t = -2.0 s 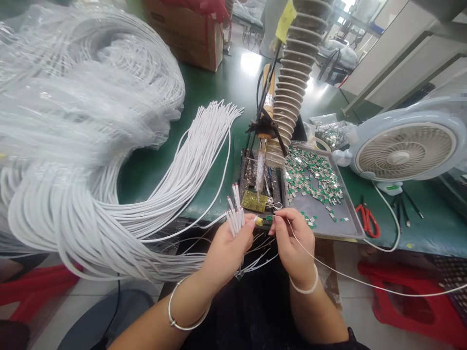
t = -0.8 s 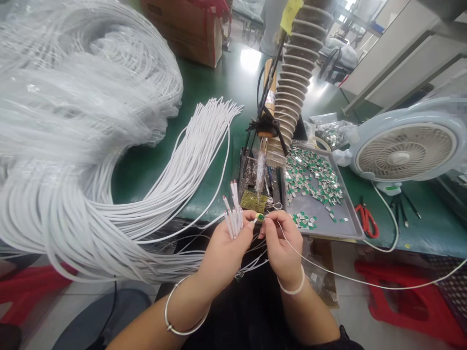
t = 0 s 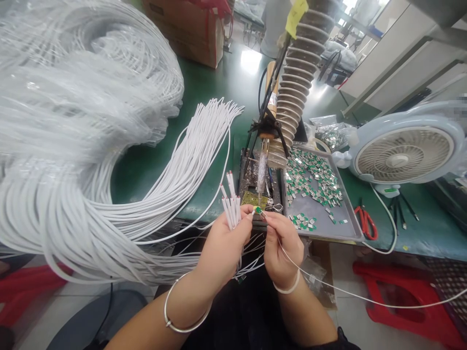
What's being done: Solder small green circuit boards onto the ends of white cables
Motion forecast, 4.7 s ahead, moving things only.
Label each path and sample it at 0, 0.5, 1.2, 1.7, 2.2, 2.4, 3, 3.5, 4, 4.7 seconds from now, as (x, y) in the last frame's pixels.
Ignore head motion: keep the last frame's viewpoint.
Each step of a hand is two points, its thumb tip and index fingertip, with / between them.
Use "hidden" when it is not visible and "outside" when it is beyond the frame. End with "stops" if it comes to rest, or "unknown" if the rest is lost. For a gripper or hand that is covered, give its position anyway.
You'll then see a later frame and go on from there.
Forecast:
bunch of white cables: (232, 209) (232, 205) (232, 203) (231, 206) (233, 213) (233, 211) (235, 206) (234, 201) (233, 201) (220, 219)
solder wire: (358, 297) (359, 285) (359, 289) (360, 285) (363, 272) (359, 294) (363, 259) (364, 265) (365, 267) (367, 280)
small green circuit board: (258, 211) (261, 207) (263, 205) (261, 208) (259, 220) (260, 216) (258, 206) (257, 200) (257, 200) hidden
left hand: (255, 213)/(255, 212) (256, 210)/(255, 207) (257, 207)/(257, 207) (256, 211)/(254, 213) (255, 220)/(254, 225) (256, 220)/(255, 225) (255, 213)/(252, 217) (253, 208)/(254, 210) (254, 208)/(253, 211) (243, 217)/(247, 223)
right hand: (269, 230)/(264, 220) (270, 224)/(263, 215) (270, 222)/(263, 213) (269, 225)/(263, 216) (267, 222)/(262, 223) (269, 225)/(261, 219) (271, 223)/(263, 216) (270, 218)/(262, 210) (268, 219)/(261, 211) (278, 234)/(269, 225)

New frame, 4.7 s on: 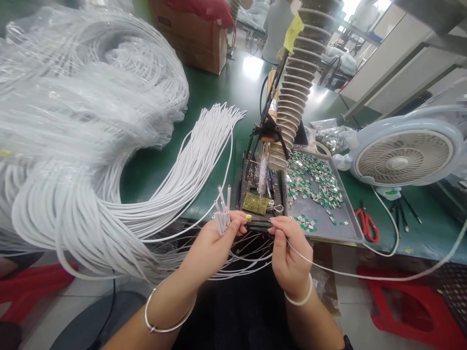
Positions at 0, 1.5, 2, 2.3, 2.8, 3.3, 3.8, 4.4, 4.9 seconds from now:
bunch of white cables: (223, 219) (219, 232) (231, 238) (225, 228) (228, 227) (231, 223) (236, 221) (236, 220) (236, 215)
solder wire: (365, 278) (358, 310) (366, 318) (376, 319) (390, 242) (375, 290) (363, 281) (364, 272) (359, 312)
small green circuit board: hidden hidden hidden hidden (300, 218) (290, 220) (264, 221) (263, 217) (262, 213)
left hand: (245, 217)/(249, 223) (235, 222)/(250, 227) (258, 235)/(264, 244) (246, 228)/(252, 230) (251, 224)/(253, 228) (254, 223)/(251, 227) (256, 221)/(255, 231) (257, 221)/(255, 233) (258, 216)/(256, 217)
right hand: (279, 234)/(270, 225) (248, 248)/(242, 255) (259, 246)/(247, 244) (283, 243)/(274, 231) (304, 217)/(301, 217) (294, 223)/(290, 221) (271, 223)/(270, 220) (269, 222)/(265, 224) (278, 235)/(279, 221)

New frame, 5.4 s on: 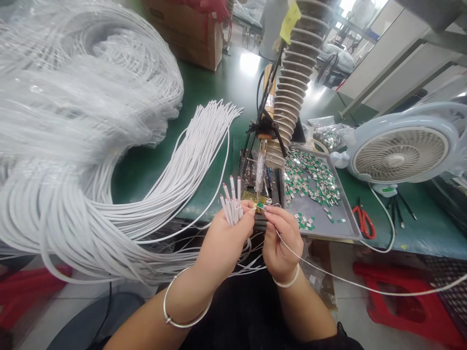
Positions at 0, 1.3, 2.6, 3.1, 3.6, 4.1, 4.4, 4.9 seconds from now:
solder wire: (358, 286) (357, 279) (361, 244) (361, 249) (361, 270) (362, 263) stops
left hand: (254, 209)/(255, 210) (253, 209)/(254, 209) (251, 205)/(253, 209) (249, 207)/(251, 213) (256, 217)/(254, 227) (256, 216)/(253, 224) (255, 213)/(254, 217) (253, 207)/(253, 210)
right hand: (269, 226)/(263, 216) (268, 226)/(263, 215) (265, 214)/(260, 209) (263, 217)/(258, 212) (267, 219)/(257, 212) (272, 221)/(271, 208) (271, 223)/(264, 216) (268, 219)/(264, 208)

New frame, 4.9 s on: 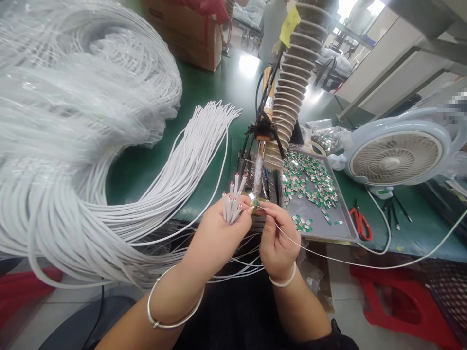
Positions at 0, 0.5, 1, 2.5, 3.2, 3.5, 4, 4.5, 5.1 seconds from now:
bunch of white cables: (233, 207) (232, 208) (231, 226) (223, 224) (229, 222) (231, 222) (231, 216) (235, 210) (234, 209)
solder wire: (361, 265) (360, 266) (365, 269) (364, 278) (357, 273) (357, 271) (353, 293) (355, 288) (354, 283)
small green circuit board: (255, 201) (253, 200) (257, 218) hidden hidden hidden hidden hidden hidden
small green circuit board: hidden hidden hidden (282, 220) (258, 218) (258, 218) (256, 214) (260, 207) (260, 206)
left hand: (251, 208)/(251, 212) (251, 209)/(251, 211) (251, 223)/(255, 235) (247, 221)/(248, 225) (255, 223)/(252, 233) (253, 222)/(253, 229) (250, 215)/(251, 214) (252, 209)/(253, 208) (253, 208)/(253, 207)
right hand: (267, 220)/(262, 210) (266, 221)/(259, 211) (268, 231)/(260, 225) (284, 223)/(281, 222) (262, 223)/(260, 223) (261, 223)/(260, 223) (267, 234)/(263, 221) (266, 228)/(260, 214) (265, 227)/(259, 213)

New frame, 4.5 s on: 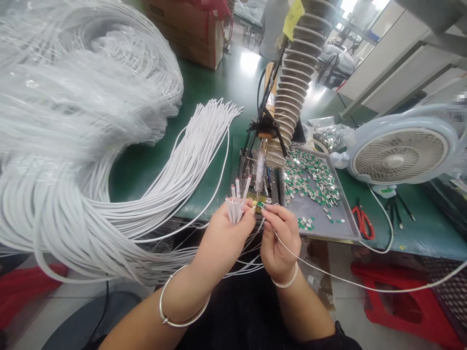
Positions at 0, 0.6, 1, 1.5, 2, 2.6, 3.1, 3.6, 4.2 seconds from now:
bunch of white cables: (236, 208) (235, 207) (234, 210) (233, 218) (235, 213) (236, 206) (236, 204) (234, 211) (237, 205)
solder wire: (358, 286) (357, 281) (357, 280) (359, 282) (363, 265) (364, 262) (366, 264) (367, 260) (367, 259)
small green circuit board: (261, 205) (262, 204) (260, 207) (259, 216) (256, 208) (256, 200) (257, 200) (253, 203) (255, 198)
left hand: (254, 207)/(254, 206) (255, 206)/(255, 205) (253, 208)/(253, 209) (255, 217)/(255, 223) (253, 215)/(251, 221) (254, 208)/(255, 210) (254, 206)/(254, 209) (252, 210)/(250, 215) (254, 206)/(251, 212)

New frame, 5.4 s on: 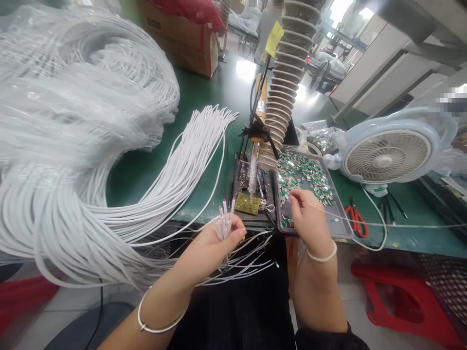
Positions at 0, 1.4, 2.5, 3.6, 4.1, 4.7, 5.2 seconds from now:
bunch of white cables: (224, 226) (220, 219) (229, 217) (229, 209) (227, 210) (230, 219) (230, 214)
solder wire: (379, 225) (351, 266) (344, 282) (346, 273) (347, 271) (351, 255) (351, 263)
small green circuit board: (290, 195) (257, 215) (254, 213) (255, 205) (255, 206) (253, 219) (252, 209)
left hand: (244, 228)/(241, 234) (241, 214)/(239, 220) (247, 216)/(247, 221) (249, 208)/(250, 207) (250, 208)/(249, 206) (249, 221)/(247, 227) (248, 217)/(247, 218)
right hand: (293, 197)/(286, 194) (264, 220)/(255, 220) (268, 222)/(261, 209) (260, 223)/(254, 213) (258, 224)/(252, 212) (262, 219)/(255, 222) (264, 223)/(259, 211)

